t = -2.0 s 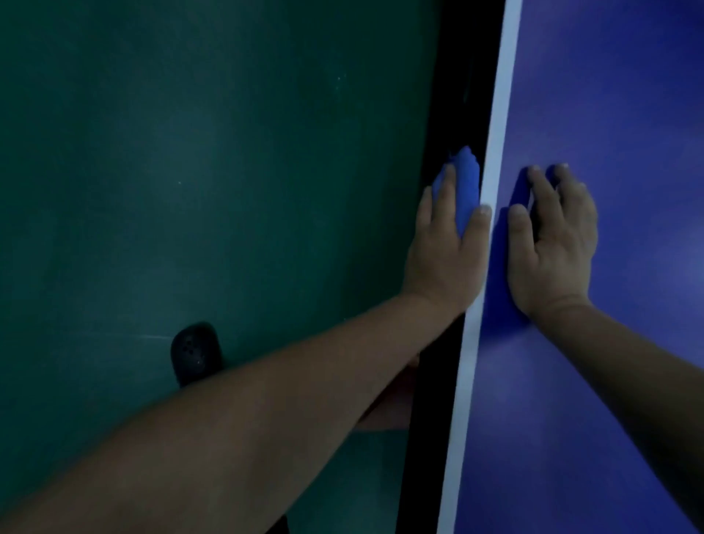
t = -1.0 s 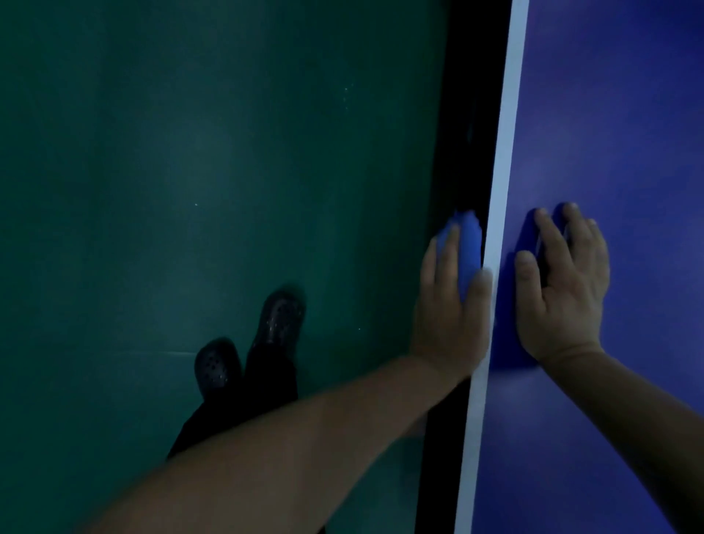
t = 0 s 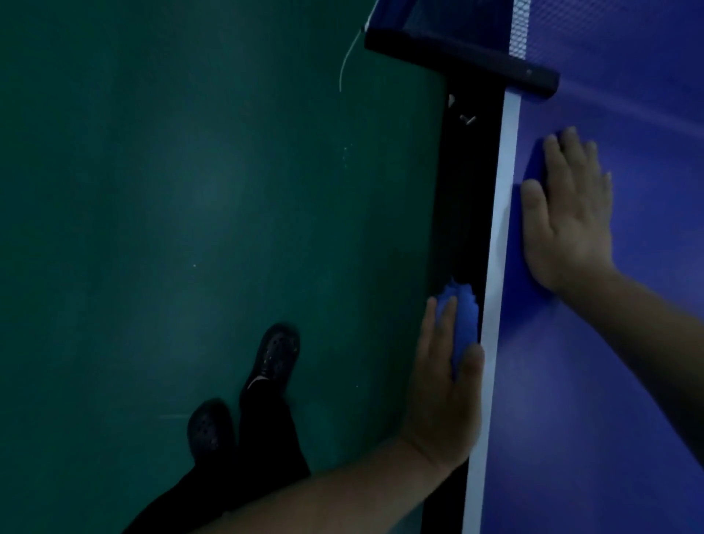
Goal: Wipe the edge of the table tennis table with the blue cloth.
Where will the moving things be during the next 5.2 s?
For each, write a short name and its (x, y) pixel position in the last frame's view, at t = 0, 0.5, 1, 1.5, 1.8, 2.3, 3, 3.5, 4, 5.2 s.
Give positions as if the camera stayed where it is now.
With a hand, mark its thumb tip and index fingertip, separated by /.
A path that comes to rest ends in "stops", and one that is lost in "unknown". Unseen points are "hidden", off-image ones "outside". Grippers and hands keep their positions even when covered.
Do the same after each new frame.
blue cloth: (462, 322) (466, 289) (461, 269) (428, 186) (437, 199) (460, 245) (498, 128) outside outside outside
left hand: (475, 339)/(459, 288) (476, 312)/(459, 265) (467, 295)/(455, 251) (411, 205)/(409, 180) (429, 205)/(428, 177) (456, 262)/(445, 224) (495, 141)/(477, 107) outside outside outside
right hand: (536, 182)/(557, 140) (531, 182)/(553, 141) (529, 174)/(550, 145) (530, 173)/(550, 143) (529, 173)/(550, 144) (530, 173)/(551, 144) (528, 172)/(544, 138) outside outside outside

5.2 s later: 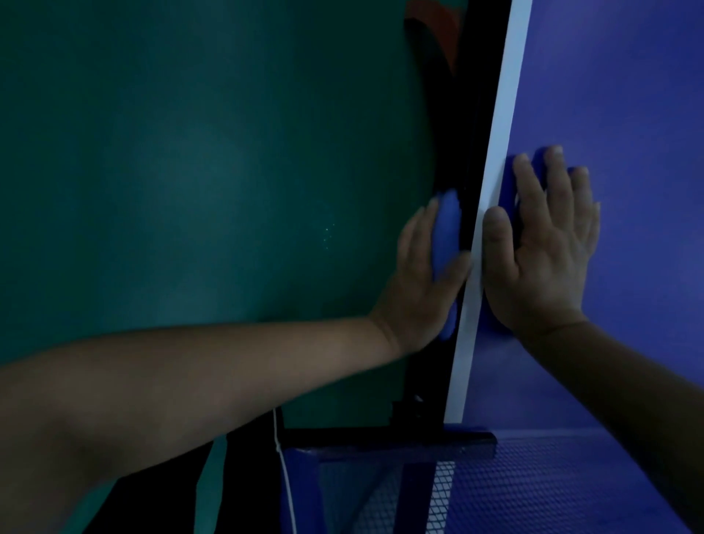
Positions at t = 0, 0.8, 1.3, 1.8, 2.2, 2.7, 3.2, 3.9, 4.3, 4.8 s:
blue cloth: (445, 242) (423, 293) (428, 248) (433, 205) (434, 234) (438, 201) (449, 114) outside (462, 58) (474, 76)
left hand: (466, 250)/(430, 206) (431, 286)/(414, 258) unknown

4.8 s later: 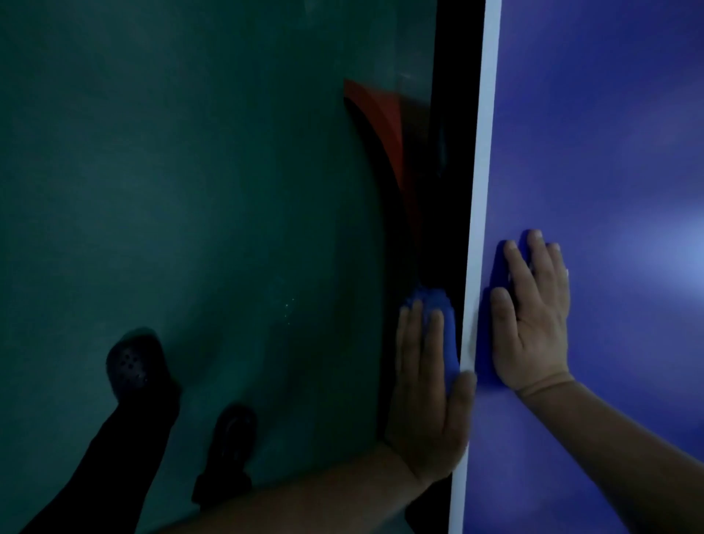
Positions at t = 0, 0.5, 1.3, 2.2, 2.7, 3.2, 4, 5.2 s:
blue cloth: (441, 328) (453, 288) (465, 54) (457, 86) (462, 20) outside outside outside
left hand: (465, 363)/(435, 305) (472, 314)/(439, 265) (483, 72)/(441, 32) (480, 123)/(448, 64) (479, 40)/(440, 16) outside outside outside
right hand: (503, 286)/(518, 242) (496, 285)/(507, 242) outside (524, 0)/outside (525, 2)/outside outside outside outside

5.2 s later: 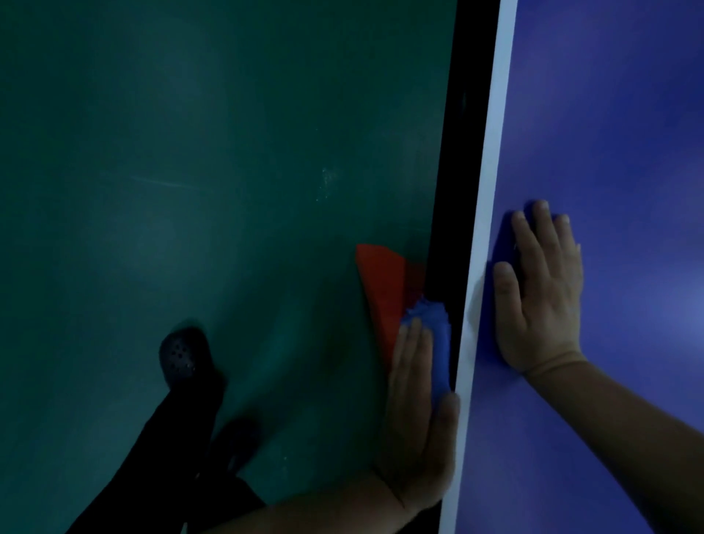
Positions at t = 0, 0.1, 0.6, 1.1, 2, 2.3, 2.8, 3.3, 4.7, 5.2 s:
blue cloth: (436, 344) (441, 278) (435, 312) (441, 297) (472, 89) (471, 109) (487, 3) outside outside outside
left hand: (452, 385)/(427, 321) (453, 300)/(427, 252) (451, 335)/(435, 286) (454, 320)/(415, 267) (483, 105)/(450, 69) (483, 133)/(460, 84) (497, 24)/outside outside outside outside
right hand: (505, 261)/(524, 212) (506, 260)/(522, 213) (505, 259)/(525, 212) (505, 260)/(522, 213) (537, 28)/outside (539, 25)/outside (536, 28)/outside (532, 29)/outside outside outside

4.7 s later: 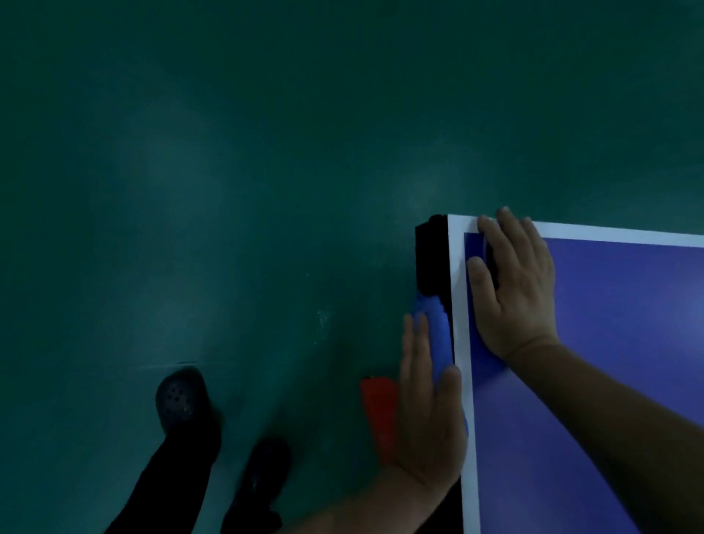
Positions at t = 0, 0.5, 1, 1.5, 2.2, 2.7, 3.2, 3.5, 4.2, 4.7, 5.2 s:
blue cloth: (436, 336) (443, 273) (430, 263) (428, 308) (426, 186) (503, 210) (567, 208) (539, 200) (582, 215) (580, 211) (617, 220)
left hand: (453, 362)/(426, 312) (453, 302)/(428, 256) (438, 289)/(416, 249) (433, 329)/(419, 290) (426, 189)/(418, 173) (501, 203)/(514, 202) (562, 209)/(576, 204) (535, 211)/(563, 198) (578, 215)/(584, 211) (573, 216)/(590, 206) (622, 215)/(612, 217)
right hand: (479, 258)/(489, 219) (481, 256)/(490, 219) (481, 256)/(490, 218) (479, 257)/(487, 218) (498, 245)/(536, 229) (564, 240)/(583, 254) (590, 250)/(616, 275) stops

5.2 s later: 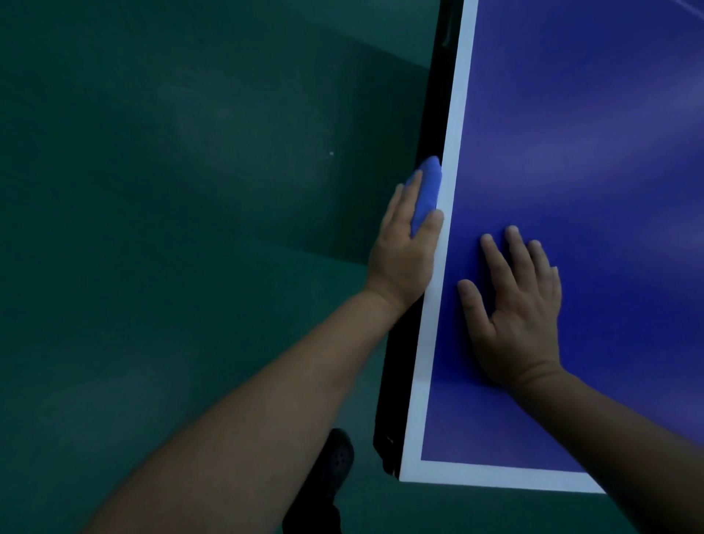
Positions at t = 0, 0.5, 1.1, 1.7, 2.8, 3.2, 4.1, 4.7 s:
blue cloth: (427, 193) (412, 240) (428, 163) (433, 103) (439, 121) (437, 117) outside outside
left hand: (433, 206)/(412, 174) (410, 253)/(402, 226) (430, 169)/(415, 149) (434, 104)/(420, 94) (455, 126)/(433, 99) (447, 127)/(438, 85) outside outside
right hand: (467, 282)/(490, 235) (465, 281)/(488, 236) (474, 128)/(483, 107) (484, 91)/(498, 65) (482, 90)/(492, 65) (491, 48)/(493, 59) outside outside

